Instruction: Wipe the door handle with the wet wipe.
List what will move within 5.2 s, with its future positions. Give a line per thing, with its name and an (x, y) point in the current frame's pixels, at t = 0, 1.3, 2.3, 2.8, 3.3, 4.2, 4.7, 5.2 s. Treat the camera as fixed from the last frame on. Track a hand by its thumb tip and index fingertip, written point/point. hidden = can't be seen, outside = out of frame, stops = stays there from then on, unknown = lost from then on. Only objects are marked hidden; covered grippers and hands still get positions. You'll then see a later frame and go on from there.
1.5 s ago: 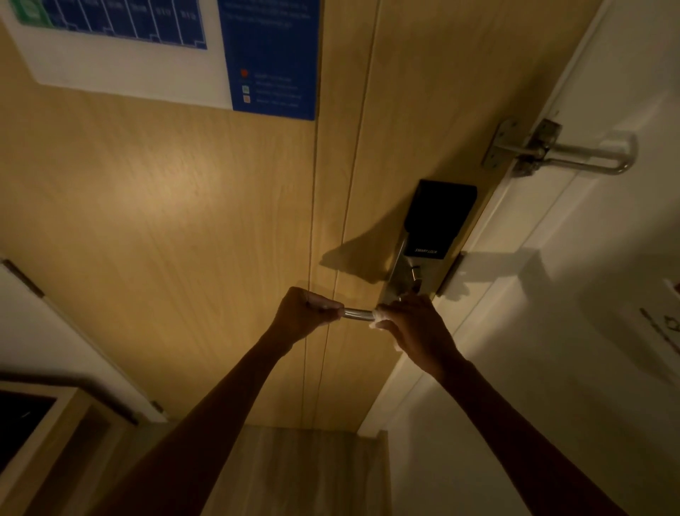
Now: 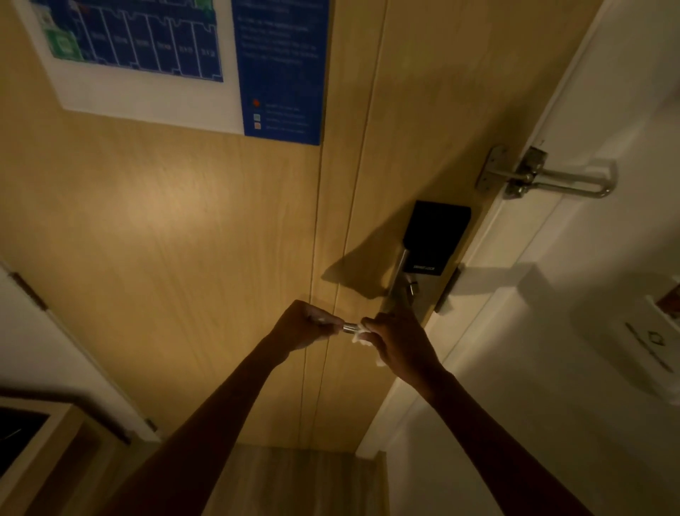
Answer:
crumpled white wet wipe: (362, 335) (385, 338) (368, 340) (412, 332) (400, 331) (354, 332) (375, 357) (320, 370)
left hand: (335, 328)/(340, 321) (336, 330)/(338, 322) (338, 334)/(340, 324) (338, 336)/(340, 325) (338, 335)/(341, 325) (336, 334)/(340, 324) (338, 330)/(339, 327) (252, 369)/(261, 366)
right hand: (360, 333)/(361, 325) (379, 338)/(380, 330) (362, 332)/(365, 322) (416, 330)/(424, 320) (396, 342)/(403, 330) (353, 346)/(359, 328) (377, 364)/(383, 345) (326, 363)/(330, 348)

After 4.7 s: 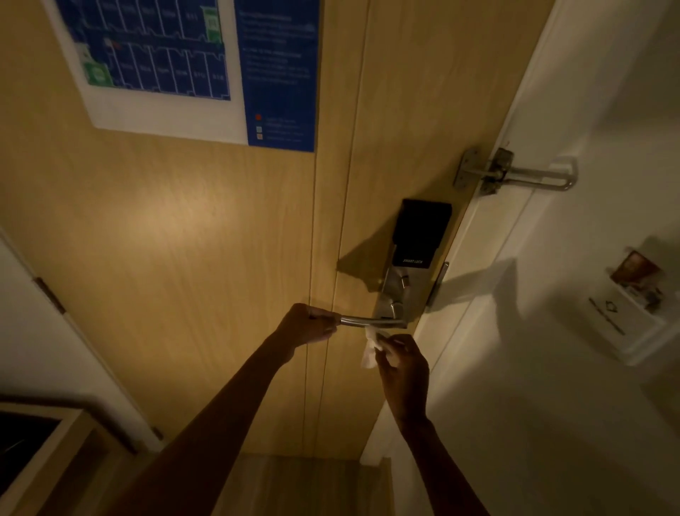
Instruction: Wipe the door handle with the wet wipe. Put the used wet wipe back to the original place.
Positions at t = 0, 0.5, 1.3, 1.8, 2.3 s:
crumpled white wet wipe: (371, 347) (320, 358) outside outside outside
left hand: (336, 322)/(337, 320) (257, 357)/(265, 354) outside outside outside
right hand: (374, 354)/(378, 336) (325, 350)/(329, 337) outside outside outside

